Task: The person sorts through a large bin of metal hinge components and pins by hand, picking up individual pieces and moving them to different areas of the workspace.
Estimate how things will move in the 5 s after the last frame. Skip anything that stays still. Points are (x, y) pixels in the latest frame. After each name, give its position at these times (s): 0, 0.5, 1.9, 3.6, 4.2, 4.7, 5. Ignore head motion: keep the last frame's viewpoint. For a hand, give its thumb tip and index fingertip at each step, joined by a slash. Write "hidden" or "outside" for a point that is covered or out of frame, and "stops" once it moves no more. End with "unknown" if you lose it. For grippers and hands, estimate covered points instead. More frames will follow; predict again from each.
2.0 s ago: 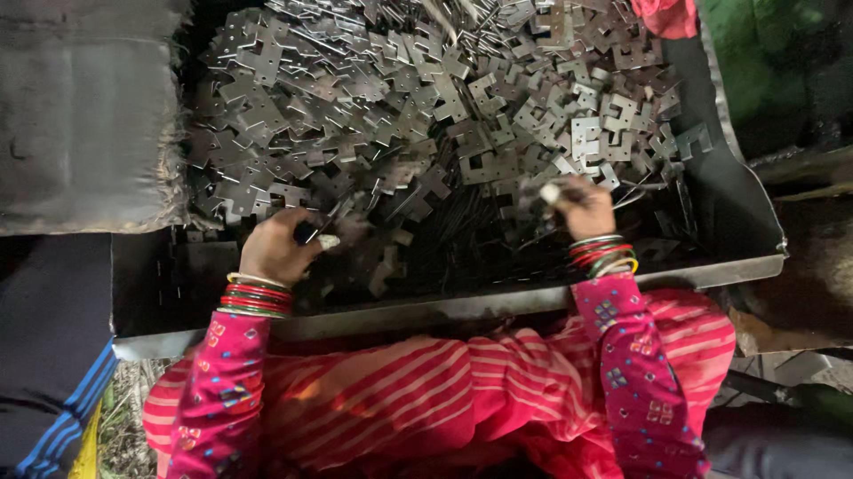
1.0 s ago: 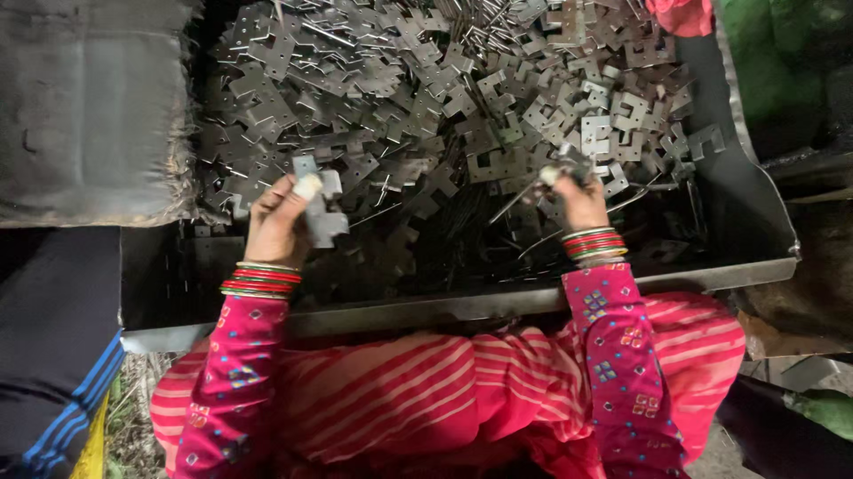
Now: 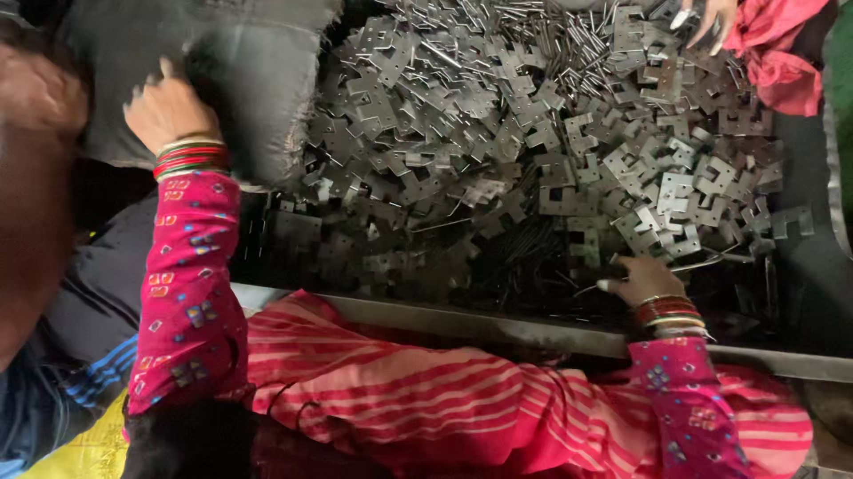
steel hinge leaf: (184, 64) (188, 100) hidden hidden hidden hidden hidden
steel hinge leaf with pin: (189, 61) (202, 96) hidden hidden hidden hidden hidden
steel hinge leaves with pin: hidden hidden (444, 211) (442, 157) (226, 76) (226, 76) hidden
steel hinge leaf with pin: hidden hidden hidden hidden hidden (655, 245) (601, 252)
left hand: (181, 94)/(163, 63) (352, 145)/(345, 117) (437, 198)/(428, 185) (403, 170)/(405, 161) (369, 150)/(364, 132) (465, 215)/(464, 195) (477, 210)/(469, 194)
right hand: (603, 284)/(617, 263) (581, 244)/(571, 232) (580, 258)/(600, 249) (521, 239)/(527, 221) (585, 281)/(586, 258) (741, 235)/(665, 223) (629, 218)/(600, 229)

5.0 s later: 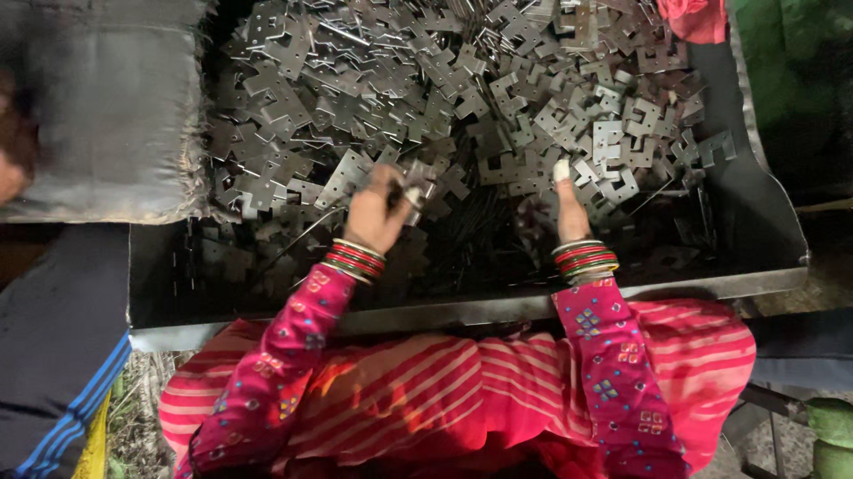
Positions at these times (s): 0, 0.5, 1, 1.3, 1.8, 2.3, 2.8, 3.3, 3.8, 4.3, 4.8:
brownish steel hinge leaf: (414, 186) (396, 180) (392, 177) (383, 168) (461, 239) (93, 65) (78, 127) stops
steel hinge leaf with pin: (544, 213) (541, 231) (545, 225) (570, 214) (466, 233) (96, 61) (93, 126) stops
shiny steel hinge leaf: hidden hidden hidden hidden hidden hidden hidden hidden hidden (416, 209) (383, 168)
left hand: (409, 196)/(397, 181) (388, 179)/(387, 171) (383, 172)/(383, 163) (377, 168)/(378, 158) (465, 250)/(451, 211) (121, 136)/(86, 92) (396, 214)/(386, 201) (394, 230)/(393, 236) (400, 256)/(397, 248) (389, 204)/(387, 196) (342, 146)/(361, 152)
right hand: (562, 175)/(538, 190) (525, 240)/(540, 230) (535, 245)/(547, 238) (558, 216)/(567, 207) (484, 216)/(476, 206) (527, 263)/(531, 242) (545, 246)/(542, 233) (512, 226)/(512, 229) (484, 270)/(483, 249) (578, 201)/(570, 196) (499, 229)/(492, 221)

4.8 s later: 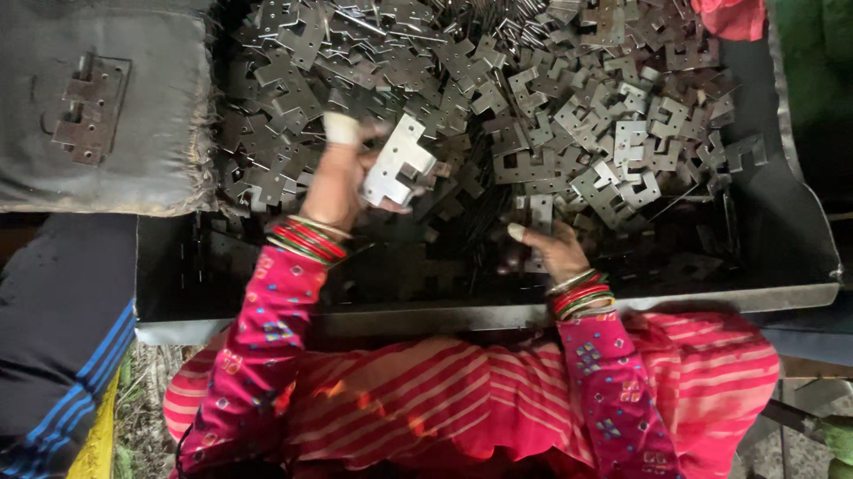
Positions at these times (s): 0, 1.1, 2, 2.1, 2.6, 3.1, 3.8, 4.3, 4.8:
shiny steel hinge leaf: (399, 162) (176, 42) (24, 109) stops
shiny steel hinge leaf: hidden hidden hidden hidden (453, 239) (427, 176) (432, 199) (438, 201) (424, 173)
steel hinge leaf with pin: hidden hidden (579, 209) (613, 197) (491, 221) (578, 195) (439, 202) (445, 204) (431, 171)
left hand: (357, 138)/(376, 144) (174, 123)/(154, 87) (430, 270)/(429, 258) (431, 271)/(430, 263) (440, 258)/(437, 239) (408, 178)/(414, 168) (425, 211)/(420, 189) (422, 213)/(428, 187) (395, 205)/(402, 161)
right hand: (515, 230)/(508, 220) (550, 230)/(569, 217) (614, 194)/(589, 187) (657, 185)/(615, 176) (509, 234)/(498, 215) (567, 201)/(562, 191) (490, 215)/(511, 199) (570, 195)/(597, 176) (499, 257)/(516, 233)

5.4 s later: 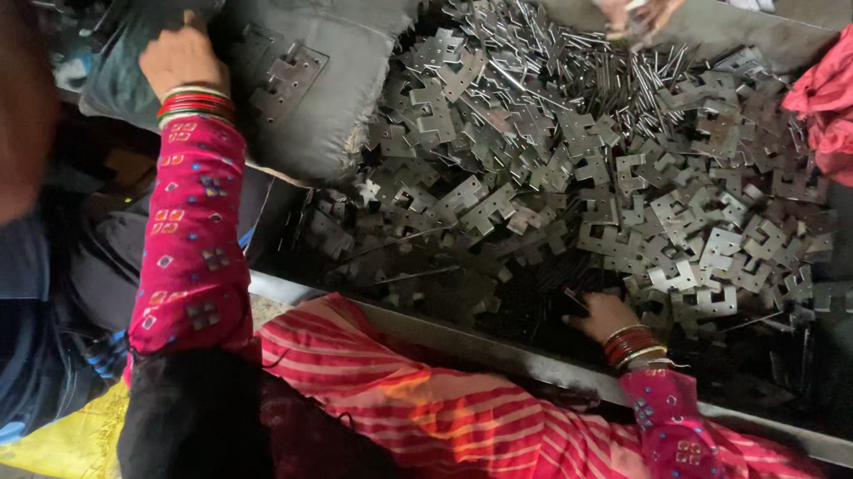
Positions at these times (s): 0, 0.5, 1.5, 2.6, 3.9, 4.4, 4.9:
gray steel hinge leaf: hidden (508, 186) (544, 191) (547, 284) (292, 57) (292, 80) hidden
steel hinge leaf with pin: hidden (591, 294) (688, 290) (555, 283) (297, 55) (306, 81) hidden
left hand: (202, 37)/(195, 27) (510, 209)/(511, 202) (499, 211)/(518, 184) (539, 258)/(547, 260) (284, 82)/(274, 70) (484, 197)/(486, 173) (535, 241)/(543, 220)
right hand: (566, 323)/(584, 309) (580, 314)/(593, 303) (702, 276)/(683, 268) (584, 261)/(595, 256) (592, 261)/(608, 245) (590, 257)/(607, 245) (637, 255)/(643, 250)

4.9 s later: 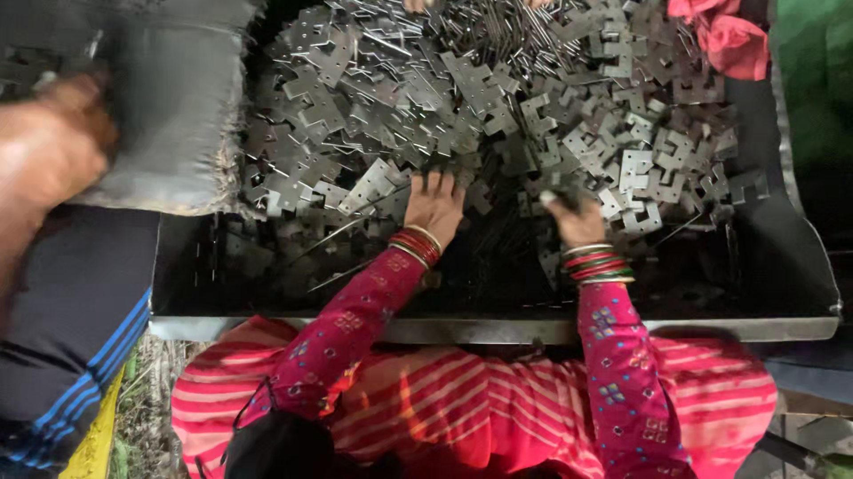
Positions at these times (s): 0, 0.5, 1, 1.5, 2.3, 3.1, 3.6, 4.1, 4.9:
dull steel hinge leaves with pin: hidden hidden (601, 204) (594, 193) (485, 226) (107, 48) (128, 82) stops
left hand: (455, 210)/(457, 187) (428, 201)/(425, 196) (434, 228)/(447, 205) (426, 215)/(440, 199) (481, 246)/(472, 213) (142, 96)/(120, 68) (424, 191)/(423, 177) (488, 215)/(488, 202) (413, 181)/(405, 161)
right hand: (556, 198)/(563, 190) (523, 217)/(543, 212) (580, 194)/(574, 187) (575, 195)/(572, 192) (497, 218)/(491, 212) (554, 232)/(577, 218) (567, 210)/(574, 197) (555, 206)/(575, 211) (574, 188)/(556, 188)

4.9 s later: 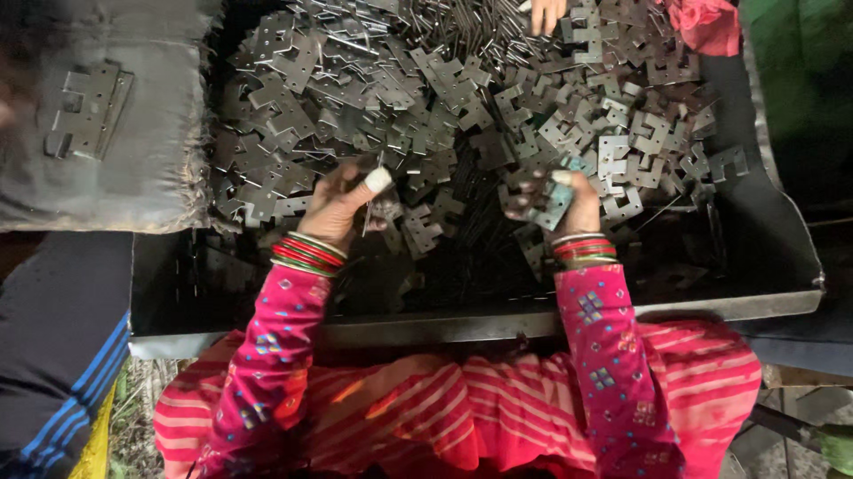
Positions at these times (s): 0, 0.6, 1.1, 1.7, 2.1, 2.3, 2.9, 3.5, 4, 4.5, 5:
steel hinge leaf: (377, 197) (423, 211) (74, 78) (90, 113) (90, 113) (90, 113) (90, 113) hidden hidden hidden hidden
steel hinge leaf with pin: (549, 197) (431, 208) (73, 75) (105, 112) (105, 112) (105, 112) (105, 112) hidden hidden hidden hidden
gray steel hinge leaf: hidden hidden hidden hidden (417, 229) (400, 225) (405, 213) (428, 217) (100, 123) (95, 145) (95, 145)
steel hinge leaf with pin: hidden hidden hidden (595, 208) (590, 197) (514, 242) (603, 212) (441, 217) (106, 120) (114, 142) (114, 142)
steel hinge leaf: hidden hidden hidden hidden hidden hidden hidden hidden hidden (636, 204) (477, 254)
left hand: (384, 182)/(378, 162) (398, 215)/(395, 197) (82, 117)/(59, 91) (434, 242)/(434, 221) (415, 233)/(413, 220) (408, 230)/(404, 213) (396, 212)/(399, 191) (413, 225)/(418, 206) (102, 132)/(68, 120) (416, 250)/(422, 236) (415, 236)/(417, 226)
right hand: (551, 179)/(534, 179) (480, 218)/(477, 198) (556, 236)/(584, 224) (612, 189)/(596, 186) (582, 197)/(573, 183) (504, 255)/(517, 243) (623, 184)/(603, 186) (465, 255)/(474, 225) (553, 266)/(560, 247) (659, 208)/(658, 202) (471, 264)/(485, 250)

